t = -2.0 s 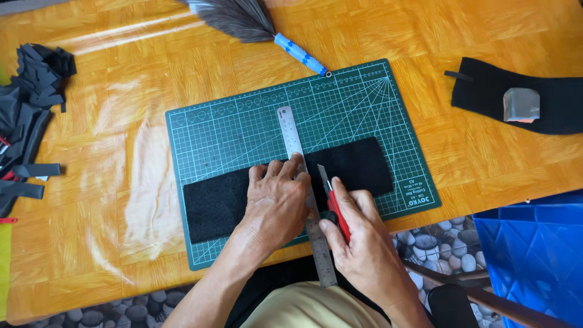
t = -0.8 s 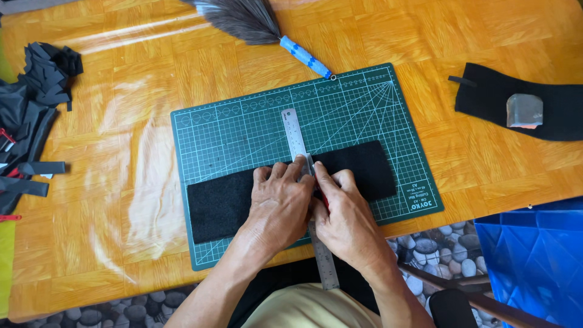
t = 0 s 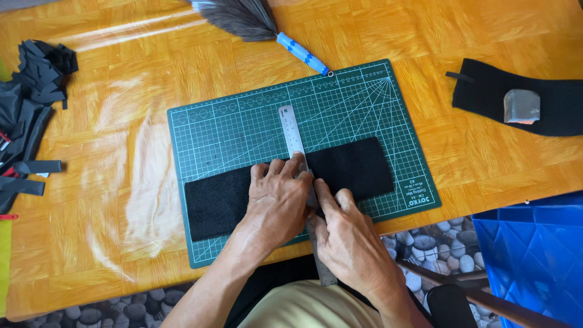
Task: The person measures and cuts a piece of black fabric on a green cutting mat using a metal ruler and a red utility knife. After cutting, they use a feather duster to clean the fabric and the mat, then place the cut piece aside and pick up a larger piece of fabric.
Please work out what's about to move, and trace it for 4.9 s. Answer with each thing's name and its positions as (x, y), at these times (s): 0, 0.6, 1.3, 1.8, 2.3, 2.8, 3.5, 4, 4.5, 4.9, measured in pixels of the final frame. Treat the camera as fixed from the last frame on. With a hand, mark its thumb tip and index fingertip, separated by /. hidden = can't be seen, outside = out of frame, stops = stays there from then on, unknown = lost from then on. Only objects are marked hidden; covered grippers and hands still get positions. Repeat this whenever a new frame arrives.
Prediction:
red utility knife: (320, 210) (322, 223) (327, 235) (333, 244) (360, 207) (362, 197) (326, 196) (316, 191) (315, 197) (317, 210)
right hand: (312, 217)/(318, 178) (318, 240)/(323, 197) (322, 262)/(327, 216) (330, 276)/(332, 230) (347, 222)/(358, 181) (343, 206)/(363, 165) (315, 197)/(318, 159) (310, 197)/(311, 159) (313, 207)/(314, 168) (312, 221)/(314, 181)

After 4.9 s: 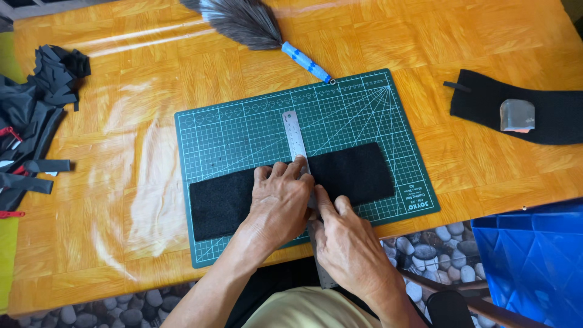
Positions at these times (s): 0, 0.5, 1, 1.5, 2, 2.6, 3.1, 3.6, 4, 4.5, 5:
red utility knife: (319, 211) (321, 224) (325, 233) (327, 238) (327, 242) (340, 231) (327, 198) (318, 194) (315, 191) (315, 198) (319, 212)
right hand: (313, 221)/(316, 183) (319, 240)/(322, 199) (322, 255)/(323, 212) (324, 261)/(325, 218) (326, 268)/(327, 224) (333, 244)/(335, 201) (314, 196)/(319, 161) (312, 197)/(316, 163) (313, 200)/(314, 162) (314, 206)/(316, 171) (313, 224)/(319, 187)

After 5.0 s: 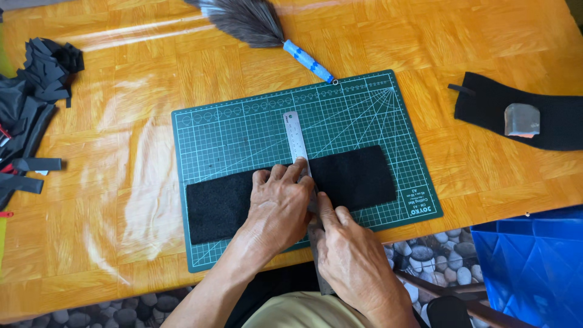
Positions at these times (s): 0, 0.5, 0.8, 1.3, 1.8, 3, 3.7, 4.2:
red utility knife: (320, 217) (325, 232) (326, 240) (331, 250) (334, 234) (318, 195) (320, 208) (325, 232)
right hand: (314, 230)/(320, 191) (320, 249)/(323, 209) (324, 263)/(326, 219) (328, 276)/(331, 230) (325, 246)/(330, 200) (314, 202)/(316, 164) (316, 220)/(317, 180) (322, 248)/(325, 207)

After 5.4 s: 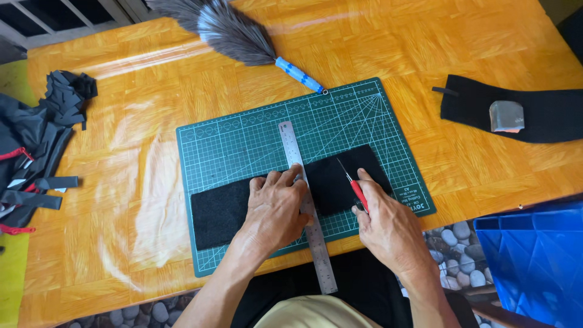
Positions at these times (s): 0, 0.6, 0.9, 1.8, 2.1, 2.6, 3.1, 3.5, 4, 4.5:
red utility knife: (360, 196) (325, 190) (315, 193) (311, 196) (310, 197) (312, 205) (312, 194) (310, 198) (314, 212) (338, 240)
left hand: (309, 221)/(301, 194) (304, 221)/(302, 192) (302, 216)/(300, 192) (301, 212)/(303, 190) (301, 211)/(303, 188) (301, 216)/(300, 193) (302, 213)/(300, 192) (302, 213)/(301, 189) (302, 219)/(301, 194) (307, 219)/(302, 191)
right hand: (355, 210)/(359, 171) (321, 194)/(320, 167) (312, 198)/(313, 169) (310, 200)/(310, 170) (311, 204)/(310, 172) (312, 213)/(314, 180) (310, 196)/(313, 168) (310, 203)/(311, 173) (310, 220)/(315, 186) (327, 247)/(336, 204)

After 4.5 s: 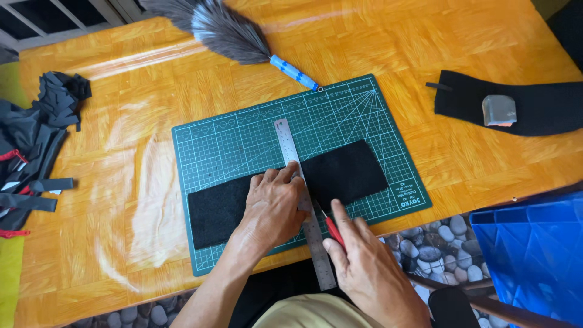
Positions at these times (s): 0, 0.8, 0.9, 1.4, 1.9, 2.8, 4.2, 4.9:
red utility knife: (336, 235) (326, 191) (322, 192) (312, 193) (310, 193) (313, 207) (437, 140) (435, 159)
left hand: (304, 216)/(299, 187) (302, 217)/(298, 189) (301, 217)/(298, 192) (300, 214)/(298, 190) (299, 214)/(298, 189) (297, 211)/(298, 190) (231, 236)/(204, 199) (225, 242)/(194, 190)
right hand: (325, 242)/(333, 200) (314, 196)/(321, 161) (311, 196)/(317, 163) (306, 201)/(308, 169) (306, 200)/(307, 170) (308, 213)/(313, 182) (422, 151)/(438, 126) (294, 244)/(303, 210)

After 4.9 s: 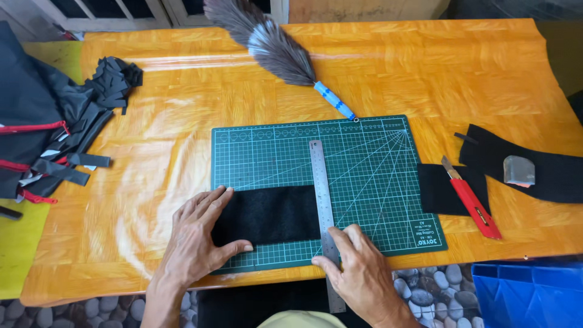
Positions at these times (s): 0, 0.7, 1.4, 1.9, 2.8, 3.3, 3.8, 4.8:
metal ruler: (326, 223) (351, 190) (340, 205) (340, 205) (340, 205) (340, 205) (340, 205) hidden
long black fabric piece: (265, 215) (276, 214) (271, 199) (246, 194) (223, 187) (238, 207) (242, 197) (248, 184)
feather duster with blue handle: (278, 53) (278, 53) (282, 51) (283, 236) (369, 96) (289, 187) (326, 146) (339, 145)
left hand: (250, 246)/(231, 191) (249, 242)/(226, 187) (248, 235)/(230, 201) (204, 234)/(203, 213) (188, 237)/(186, 216) (236, 250)/(245, 238) (235, 253)/(246, 237) (248, 220)/(220, 216)
right hand: (315, 260)/(328, 229) (385, 214)/(390, 205) (330, 95)/(316, 72) (372, 264)/(330, 233) (409, 199)/(409, 166) (366, 249)/(338, 219) (373, 207)/(364, 172) (391, 237)/(380, 207)

